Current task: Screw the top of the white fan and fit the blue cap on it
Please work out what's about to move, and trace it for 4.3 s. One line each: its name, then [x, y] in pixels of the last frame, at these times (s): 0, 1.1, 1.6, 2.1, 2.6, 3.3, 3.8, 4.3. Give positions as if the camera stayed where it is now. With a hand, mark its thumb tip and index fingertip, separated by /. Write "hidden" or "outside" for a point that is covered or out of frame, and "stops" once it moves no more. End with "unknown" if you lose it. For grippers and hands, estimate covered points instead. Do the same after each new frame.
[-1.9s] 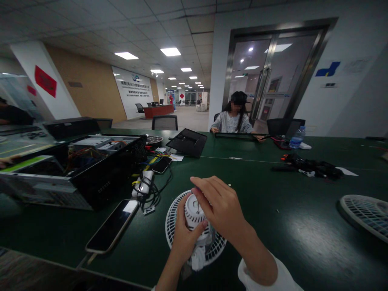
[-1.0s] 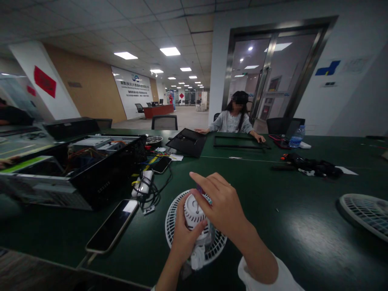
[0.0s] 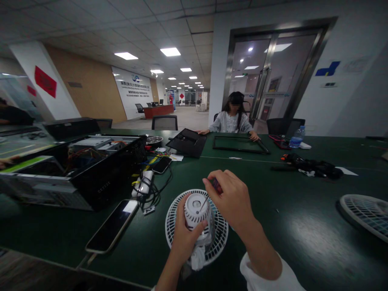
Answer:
round blue cap: hidden [236, 224] [236, 223] [219, 202] [197, 202] stops
small screwdriver: [212, 189] [227, 191] [229, 198] [227, 202] hidden hidden hidden hidden
right hand: [206, 178]/[208, 183] [231, 192]/[231, 191] [238, 216]/[233, 213] [220, 206]/[219, 205] [197, 204]/[193, 201] [196, 205]/[192, 202] [194, 204]/[192, 199] [194, 201]/[193, 195]

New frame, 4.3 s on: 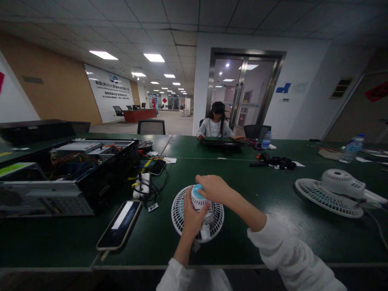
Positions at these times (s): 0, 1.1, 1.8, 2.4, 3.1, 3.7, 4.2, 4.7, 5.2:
right hand: [200, 189]/[198, 185] [204, 192]/[198, 187] [199, 194]/[202, 187] [206, 187]/[200, 183] [204, 193]/[201, 187] [200, 186]/[200, 186] [205, 195]/[200, 188] [201, 195]/[201, 187] [197, 183]/[202, 187]

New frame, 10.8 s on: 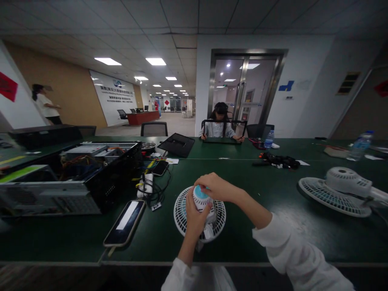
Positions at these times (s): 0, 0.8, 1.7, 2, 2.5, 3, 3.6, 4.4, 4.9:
small white fan: [200, 213] [201, 213] [200, 213] [201, 213] [201, 213] [201, 213] [200, 213] [203, 222] [213, 233]
round blue cap: [202, 192] [201, 191] [202, 192] [202, 192] [202, 192] [199, 193] [202, 192] [205, 200] [217, 209]
left hand: [208, 202]/[194, 188] [208, 203]/[194, 188] [208, 203]/[194, 188] [208, 203]/[194, 188] [208, 204]/[194, 189] [208, 204]/[195, 189] [208, 204]/[194, 189] [211, 212]/[196, 195] [201, 242]/[186, 223]
right hand: [201, 189]/[197, 189] [200, 186]/[200, 188] [207, 191]/[198, 188] [201, 193]/[202, 189] [205, 189]/[198, 187] [199, 186]/[204, 191] [203, 193]/[202, 190] [209, 204]/[203, 200] [218, 215]/[215, 209]

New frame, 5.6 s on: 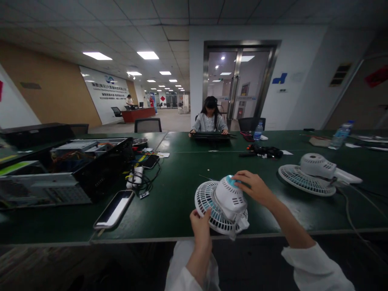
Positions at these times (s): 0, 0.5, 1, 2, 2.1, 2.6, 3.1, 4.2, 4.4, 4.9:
small white fan: [222, 205] [265, 190] [274, 176] [259, 162] [257, 161] [234, 170] [190, 193] [190, 198] [193, 198] [194, 197]
round blue cap: [232, 182] [290, 175] [288, 180] [286, 188] [282, 188] [283, 190] [283, 190] [276, 189] [278, 188] [236, 180]
left hand: [206, 207]/[199, 209] [253, 187]/[239, 179] [284, 184]/[290, 175] [267, 163]/[270, 157] [262, 161]/[266, 155] [234, 167]/[235, 161] [175, 190]/[167, 186] [200, 183]/[189, 171] [199, 184]/[189, 174] [199, 185]/[189, 175]
right hand: [235, 182]/[230, 180] [294, 176]/[289, 174] [298, 194]/[294, 196] [287, 192]/[285, 190] [285, 192]/[282, 189] [241, 185]/[238, 174] [201, 192]/[212, 184] [278, 192]/[277, 188] [281, 190]/[279, 187] [239, 181]/[236, 180]

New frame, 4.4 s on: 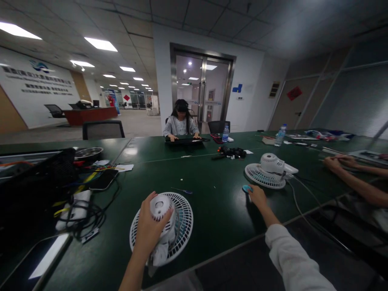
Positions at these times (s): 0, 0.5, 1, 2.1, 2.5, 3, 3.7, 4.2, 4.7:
small white fan: [162, 226] [163, 225] [162, 225] [160, 227] [160, 230] [159, 232] stops
round blue cap: [247, 188] [210, 187] [220, 187] [212, 190] stops
small screwdriver: [184, 192] [184, 192] [184, 192] [184, 192] hidden hidden [186, 192] [190, 174] [164, 193]
left hand: [169, 206]/[156, 193] [169, 207]/[157, 195] [169, 207]/[157, 195] [168, 208]/[153, 194] [165, 212]/[154, 195] stops
right hand: [249, 189]/[247, 187] [213, 187]/[211, 187] [222, 187]/[221, 187] [193, 189]/[190, 190] [164, 210]/[159, 215] [158, 213]/[156, 218] [188, 194]/[187, 193] [194, 170]/[196, 168] [164, 185]/[167, 180]

